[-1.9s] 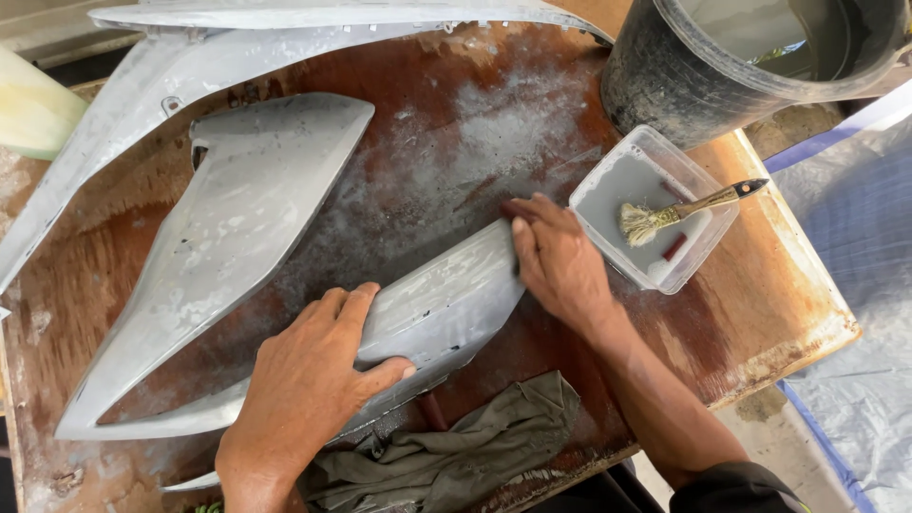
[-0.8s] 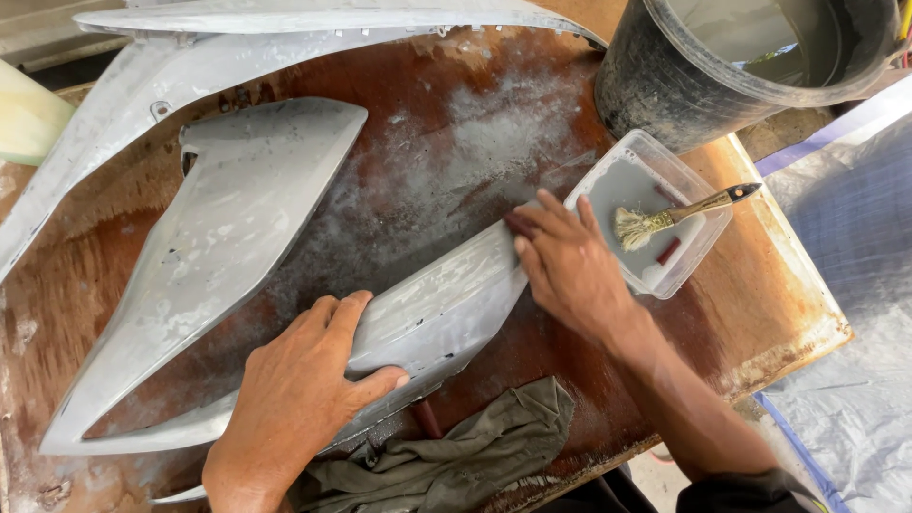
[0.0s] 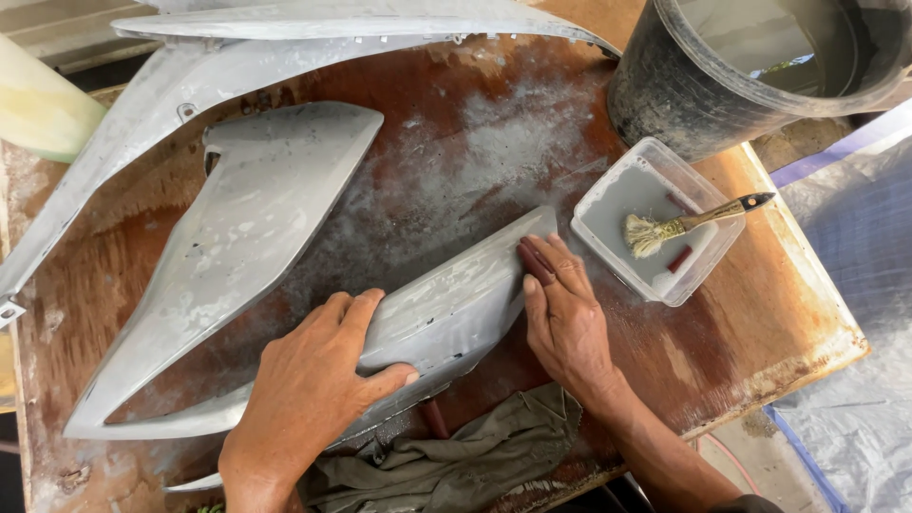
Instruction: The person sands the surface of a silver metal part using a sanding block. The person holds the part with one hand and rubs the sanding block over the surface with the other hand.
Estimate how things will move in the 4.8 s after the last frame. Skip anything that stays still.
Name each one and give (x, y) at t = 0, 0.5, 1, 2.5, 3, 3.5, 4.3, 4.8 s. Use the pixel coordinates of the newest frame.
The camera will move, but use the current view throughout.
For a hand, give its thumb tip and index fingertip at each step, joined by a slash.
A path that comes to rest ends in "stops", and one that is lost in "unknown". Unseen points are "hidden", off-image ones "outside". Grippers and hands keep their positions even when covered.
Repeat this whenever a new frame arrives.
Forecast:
silver V-shaped fairing panel: (430, 316) (414, 292) (405, 273) stops
dark red sanding block: (534, 261) (511, 238) (512, 209) (488, 217) (502, 204) (522, 184) (531, 173) (536, 167)
left hand: (410, 375)/(371, 301) (402, 344)/(357, 275) (396, 319)/(348, 259) (395, 317)/(347, 257) (395, 320)/(347, 259) stops
right hand: (527, 283)/(521, 255) (505, 262)/(495, 228) (504, 230)/(498, 201) (488, 235)/(469, 220) (499, 220)/(486, 211) (524, 198)/(509, 185) (533, 186)/(516, 171) (531, 181)/(518, 203)

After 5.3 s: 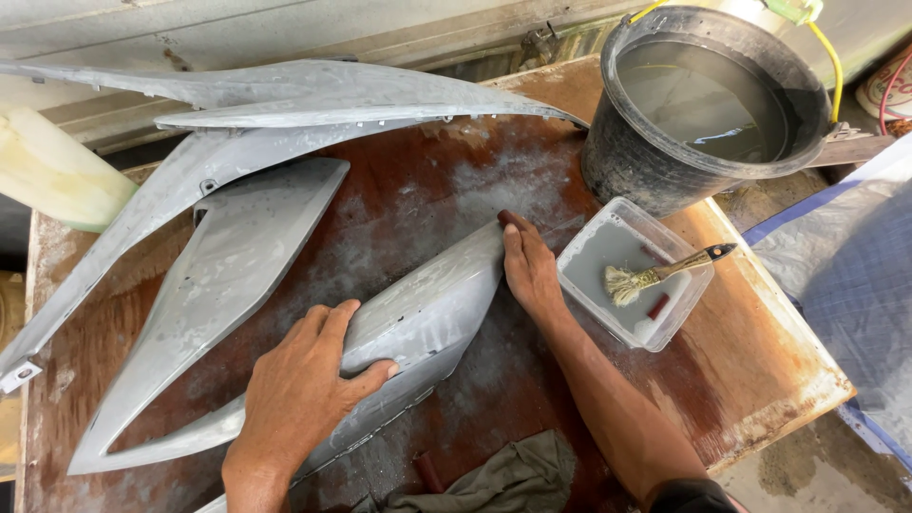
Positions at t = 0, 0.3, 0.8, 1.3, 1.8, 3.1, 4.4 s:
silver V-shaped fairing panel: (400, 321) (400, 318) (400, 319) (396, 322) (386, 321) (340, 343) (340, 343)
dark red sanding block: (510, 221) (505, 230) (457, 274) (429, 288) (428, 287) (372, 326) (358, 318)
left hand: (391, 366)/(347, 311) (390, 364)/(348, 309) (392, 363)/(346, 305) (383, 363)/(349, 305) (389, 359)/(342, 304) (338, 382)/(295, 373) (340, 385)/(304, 336)
right hand: (511, 231)/(502, 224) (505, 240)/(501, 229) (454, 295)/(441, 276) (427, 304)/(413, 289) (427, 298)/(417, 300) (369, 348)/(365, 346) (355, 335)/(364, 341)

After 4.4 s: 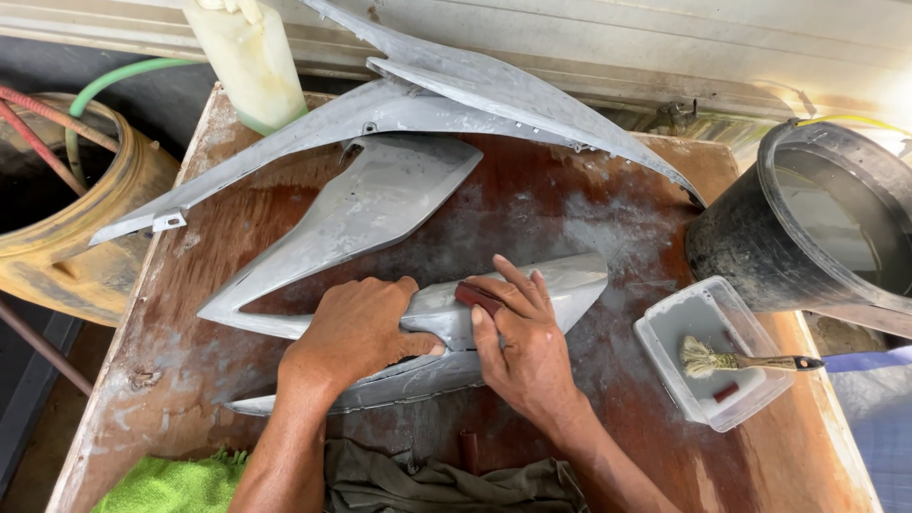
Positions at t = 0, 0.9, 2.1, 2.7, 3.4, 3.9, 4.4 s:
silver V-shaped fairing panel: (440, 315) (466, 319) (475, 321) (451, 323) (481, 323) stops
dark red sanding block: (477, 298) (538, 294) (528, 295) (485, 302) (580, 285) (597, 279) (613, 274)
left hand: (432, 352)/(409, 297) (436, 355)/(411, 304) (460, 361)/(425, 310) (462, 363)/(424, 311) (462, 361)/(425, 308) stops
right hand: (474, 311)/(470, 320) (533, 303)/(520, 316) (525, 314)/(511, 303) (486, 324)/(472, 303) (580, 298)/(565, 288) (595, 293)/(581, 278) (611, 286)/(592, 296)

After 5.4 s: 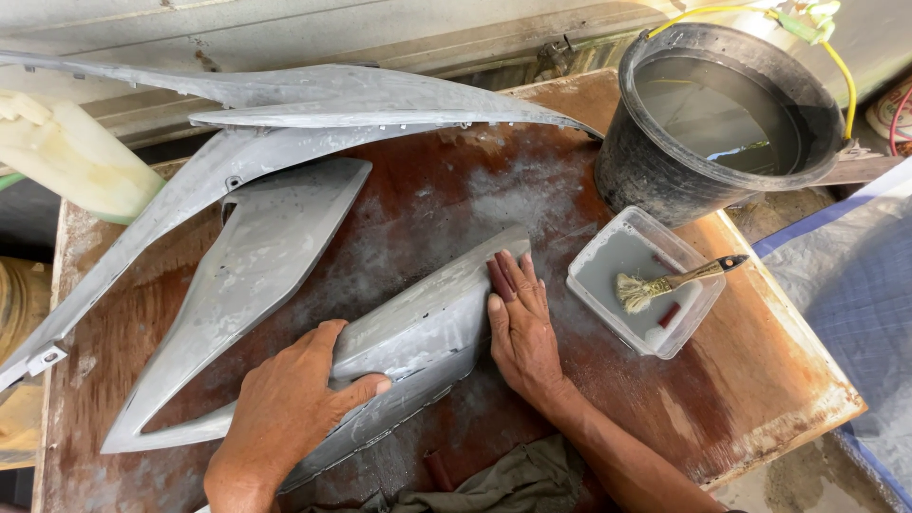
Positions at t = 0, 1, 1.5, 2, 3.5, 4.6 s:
silver V-shaped fairing panel: (400, 336) (388, 343) (383, 344) (378, 344) (380, 340) (363, 341)
dark red sanding block: (500, 278) (461, 359) (447, 360) (431, 363) (433, 360) (394, 363)
left hand: (387, 382)/(334, 333) (370, 380)/(336, 318) (355, 388)/(336, 319) (347, 386)/(337, 313) (350, 385)/(338, 312) (353, 390)/(335, 323)
right hand: (491, 303)/(489, 264) (466, 373)/(443, 351) (457, 370)/(428, 356) (446, 376)/(416, 365) (440, 376)/(413, 360) (401, 380)/(377, 354)

